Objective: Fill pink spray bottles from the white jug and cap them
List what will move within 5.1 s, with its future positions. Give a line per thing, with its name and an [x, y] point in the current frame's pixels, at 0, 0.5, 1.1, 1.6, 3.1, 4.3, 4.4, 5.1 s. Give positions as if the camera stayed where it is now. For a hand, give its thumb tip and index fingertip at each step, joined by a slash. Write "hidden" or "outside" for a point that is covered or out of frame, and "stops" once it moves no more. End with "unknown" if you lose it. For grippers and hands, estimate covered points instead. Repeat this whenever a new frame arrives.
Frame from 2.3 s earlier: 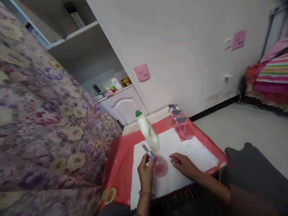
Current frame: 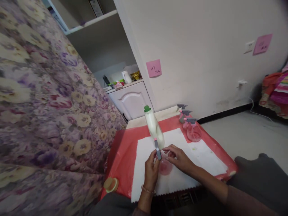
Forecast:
left hand: [160, 157]/[160, 151] [161, 162]/[156, 149] [162, 163]/[159, 151] [160, 162]/[159, 151] [158, 151]/[159, 152] stops
right hand: [168, 159]/[163, 153] [161, 160]/[158, 159] [162, 160]/[162, 156] [159, 159]/[162, 156] [158, 158]/[160, 157] stops

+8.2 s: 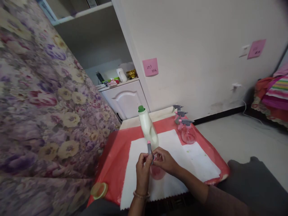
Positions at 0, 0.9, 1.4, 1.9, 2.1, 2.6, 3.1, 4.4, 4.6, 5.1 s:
grey and pink trigger spray head: [150, 151] [150, 150] [149, 150] [149, 151] [149, 151] [149, 150] [150, 153] [153, 152] [157, 151] [158, 152]
round pink spray bottle: [158, 171] [158, 171] [157, 171] [157, 172] [157, 172] [157, 172] [156, 170] [161, 168] [164, 167] [165, 166]
left hand: [152, 155]/[153, 158] [152, 155]/[152, 158] [151, 155]/[152, 158] [151, 155]/[151, 159] [151, 155]/[152, 159] [151, 155]/[152, 159] [146, 159]/[151, 157] [154, 170]/[155, 164] [156, 172]/[158, 167] [156, 173]/[157, 169]
right hand: [150, 163]/[153, 158] [150, 162]/[153, 157] [150, 162]/[152, 157] [150, 163]/[152, 158] [151, 162]/[153, 159] [150, 162]/[153, 158] [158, 169]/[156, 157] [162, 164]/[158, 157] [164, 160]/[159, 155] [161, 159]/[161, 156]

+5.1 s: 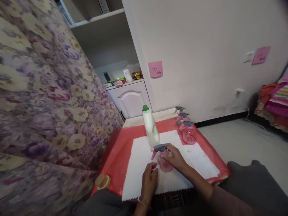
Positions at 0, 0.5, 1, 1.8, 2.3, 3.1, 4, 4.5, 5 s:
grey and pink trigger spray head: [160, 148] [172, 139] [198, 133] [194, 133] [194, 133] [194, 133] [195, 135] stops
round pink spray bottle: [166, 162] [175, 155] [198, 149] stops
left hand: [157, 169]/[157, 165] [159, 170]/[159, 167] [164, 172]/[165, 169] [168, 174]/[169, 172] [168, 176]/[169, 173] [164, 177]/[165, 175] [156, 184]/[158, 173] [153, 200]/[155, 176] [146, 196]/[152, 183]
right hand: [162, 155]/[162, 153] [173, 146]/[170, 141] [197, 138]/[197, 135] [194, 138]/[193, 135] [195, 139]/[194, 135] [195, 138]/[194, 135] [199, 144]/[201, 139] [183, 175]/[182, 171] [174, 194]/[166, 188]

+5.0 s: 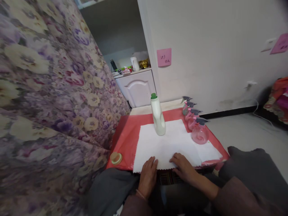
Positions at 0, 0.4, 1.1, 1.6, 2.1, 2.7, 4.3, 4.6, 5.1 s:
left hand: [153, 169]/[158, 160] [140, 171]/[145, 165] [135, 164]/[139, 158] [150, 152]/[146, 144] [148, 152]/[143, 144] [143, 145]/[137, 140] [117, 156]/[112, 155] [122, 155]/[115, 155] [120, 152]/[116, 152]
right hand: [177, 169]/[170, 164] [176, 169]/[170, 164] [170, 171]/[167, 165] [170, 170]/[165, 166] [170, 173]/[164, 168] [166, 175]/[160, 170] [166, 180]/[159, 178] stops

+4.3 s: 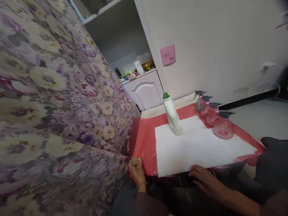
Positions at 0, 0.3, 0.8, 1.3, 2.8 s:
translucent yellowish jug cap: [135, 163] [140, 162] [137, 159] [139, 160] [140, 156]
left hand: [138, 160]/[132, 160] [143, 159]/[136, 159] [141, 156]/[136, 156] [142, 157]/[136, 156] [143, 156]/[129, 154]

